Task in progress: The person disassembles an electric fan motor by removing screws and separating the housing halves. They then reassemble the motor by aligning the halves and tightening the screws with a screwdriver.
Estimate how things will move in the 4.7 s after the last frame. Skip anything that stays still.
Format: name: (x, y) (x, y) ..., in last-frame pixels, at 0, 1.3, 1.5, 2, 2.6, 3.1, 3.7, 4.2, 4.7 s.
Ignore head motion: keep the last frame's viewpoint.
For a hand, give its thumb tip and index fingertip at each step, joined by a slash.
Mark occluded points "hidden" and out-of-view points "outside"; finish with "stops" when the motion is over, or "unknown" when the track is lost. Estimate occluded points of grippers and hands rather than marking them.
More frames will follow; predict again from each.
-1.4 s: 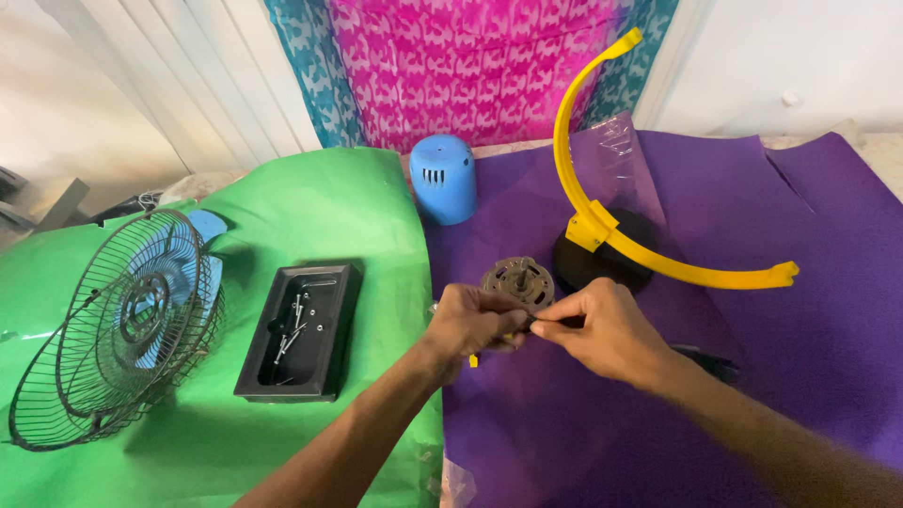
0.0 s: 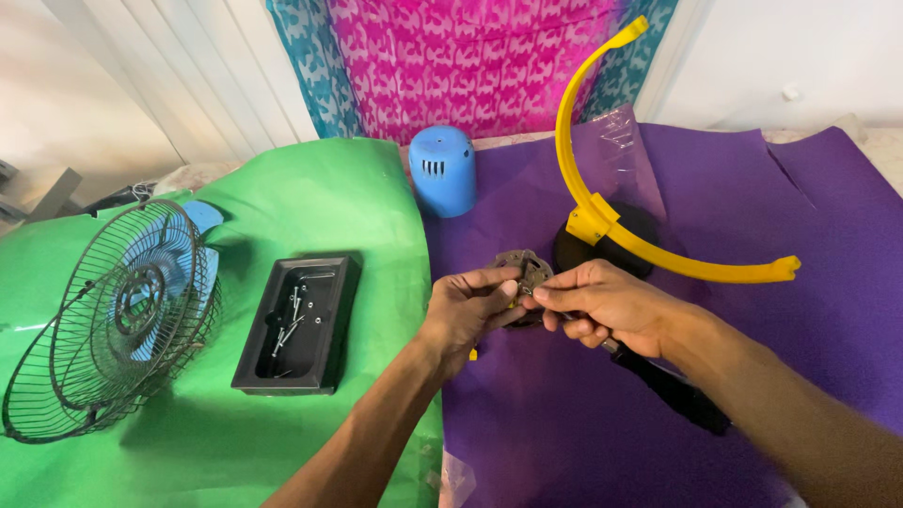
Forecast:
black-handled screwdriver: (635, 363) (660, 313) (661, 378) (636, 367) (666, 336) (630, 366) (661, 313) (645, 352) (652, 361)
small yellow plastic clip: (512, 302) (509, 324) hidden hidden hidden hidden (510, 318) hidden hidden
left hand: (511, 282)/(522, 275) (522, 301)/(527, 305) (532, 301)/(537, 291) (527, 303)/(533, 293) (516, 313)/(521, 312) (529, 305)/(536, 297) (517, 298)/(525, 293) (511, 315)/(514, 310) (516, 305)/(517, 301)
right hand: (540, 294)/(531, 310) (538, 315)/(535, 308) (543, 309)/(540, 319) (539, 311)/(538, 328) (536, 326)/(528, 318) (541, 313)/(537, 324) (539, 293)/(537, 280) (597, 278)/(589, 250) (553, 276)/(559, 301)

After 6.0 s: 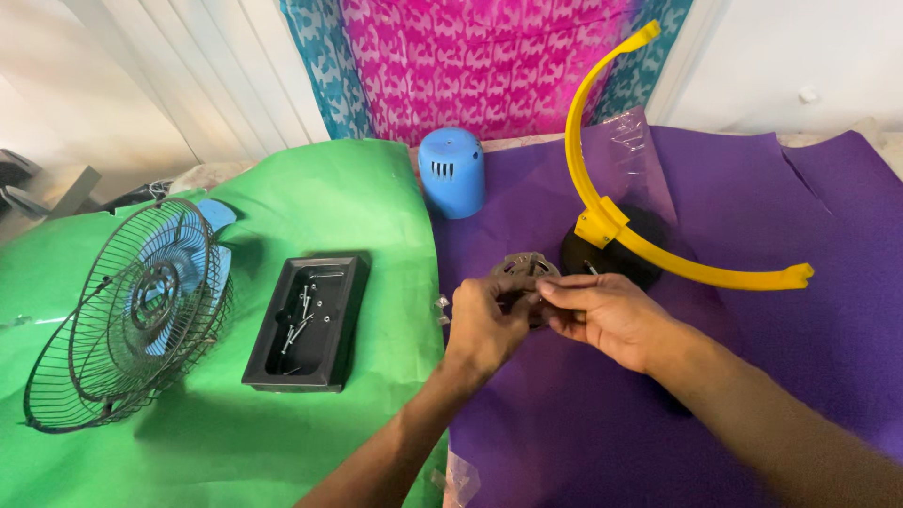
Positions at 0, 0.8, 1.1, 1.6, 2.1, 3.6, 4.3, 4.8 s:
black-handled screwdriver: (635, 339) hidden hidden hidden (655, 365) (650, 356) (612, 323) (609, 323)
small yellow plastic clip: hidden (526, 326) (529, 325) (533, 323) (507, 299) (492, 287) (480, 294) (563, 327)
left hand: (534, 297)/(541, 285) (528, 300)/(530, 288) (529, 296)/(527, 269) (536, 303)/(544, 296) (513, 301)/(514, 293) (491, 292)/(488, 280) (483, 304)/(479, 296) (503, 345)/(499, 318)
right hand: (550, 290)/(538, 291) (540, 312)/(535, 293) (546, 301)/(543, 287) (539, 304)/(533, 293) (582, 318)/(582, 314) (597, 293)/(587, 268) (591, 307)/(590, 290) (574, 328)/(571, 323)

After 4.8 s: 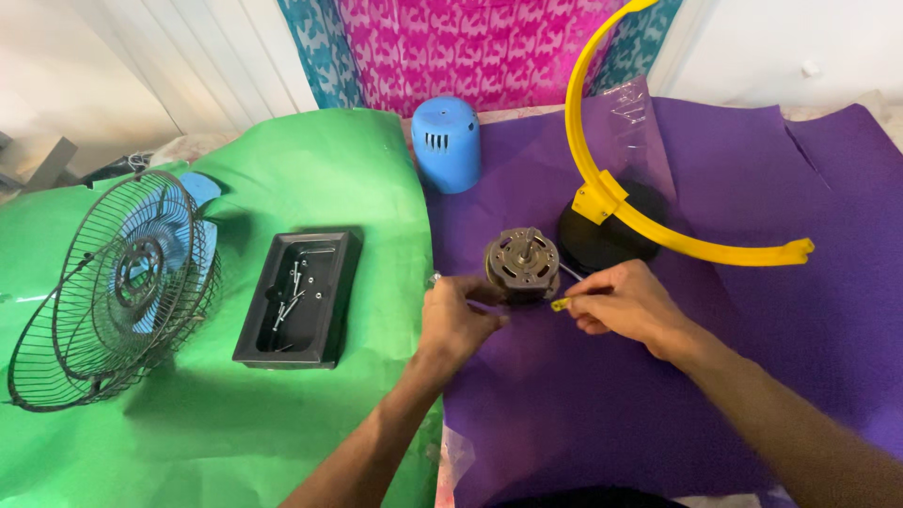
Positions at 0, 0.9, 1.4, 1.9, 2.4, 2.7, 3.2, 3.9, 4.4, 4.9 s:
black-handled screwdriver: (607, 299) (608, 298) (656, 330) (628, 305) (638, 322) (637, 329) (672, 315) (634, 326) (669, 299) (641, 341)
small yellow plastic clip: (560, 303) (592, 301) (592, 301) hidden hidden hidden hidden hidden hidden hidden
small yellow plastic clip: (479, 319) (485, 305) (501, 288) (509, 276) (507, 273) hidden hidden hidden hidden hidden
left hand: (500, 321)/(496, 294) (480, 299)/(489, 290) (495, 279)/(496, 274) (502, 274)/(511, 270) (518, 282)/(525, 270) (521, 287)/(529, 275) (517, 294)/(521, 292) (531, 278)/(535, 274) (521, 293)/(526, 294) (536, 281)/(538, 270)
right hand: (572, 304)/(569, 299) (603, 299)/(598, 279) (581, 267)/(561, 247) (555, 293)/(524, 276) (560, 293)/(537, 288) (551, 289)/(552, 315) (546, 308)/(543, 301) (545, 294)/(549, 317) (549, 304)/(546, 302) (554, 287)/(549, 312)

